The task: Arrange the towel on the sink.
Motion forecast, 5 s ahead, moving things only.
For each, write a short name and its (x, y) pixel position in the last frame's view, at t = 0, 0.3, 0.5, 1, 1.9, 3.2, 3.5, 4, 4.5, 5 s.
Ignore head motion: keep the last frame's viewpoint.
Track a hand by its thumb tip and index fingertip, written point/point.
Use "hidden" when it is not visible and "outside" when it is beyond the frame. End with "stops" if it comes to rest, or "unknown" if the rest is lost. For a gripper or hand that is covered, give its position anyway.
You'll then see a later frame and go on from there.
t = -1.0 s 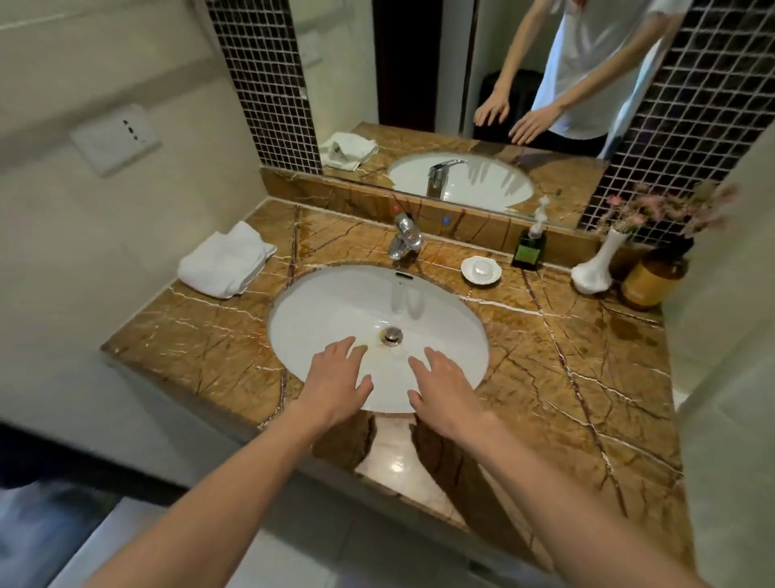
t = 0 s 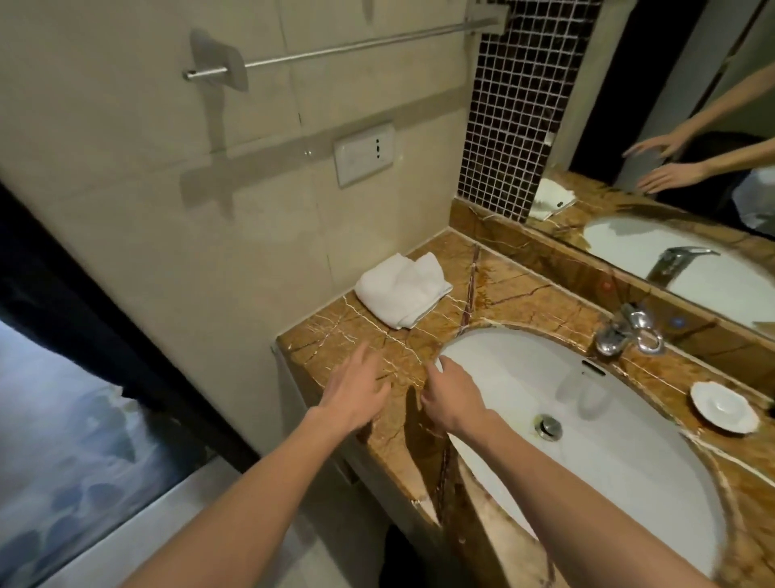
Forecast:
left hand: (389, 381)/(383, 345) (390, 332)/(381, 302) (386, 307)/(379, 291) (388, 274)/(381, 264) (401, 274)/(406, 247) (394, 257)/(394, 249) (397, 249)/(399, 240) (398, 295)/(389, 275) (411, 290)/(404, 274) (401, 297)/(400, 280)
right hand: (423, 392)/(425, 367) (413, 333)/(417, 318) (411, 308)/(424, 288) (408, 277)/(426, 265) (416, 282)/(419, 279) (413, 274)/(415, 270) (417, 264)/(422, 261) (421, 283)/(433, 276) (422, 265)/(425, 252) (409, 286)/(416, 268)

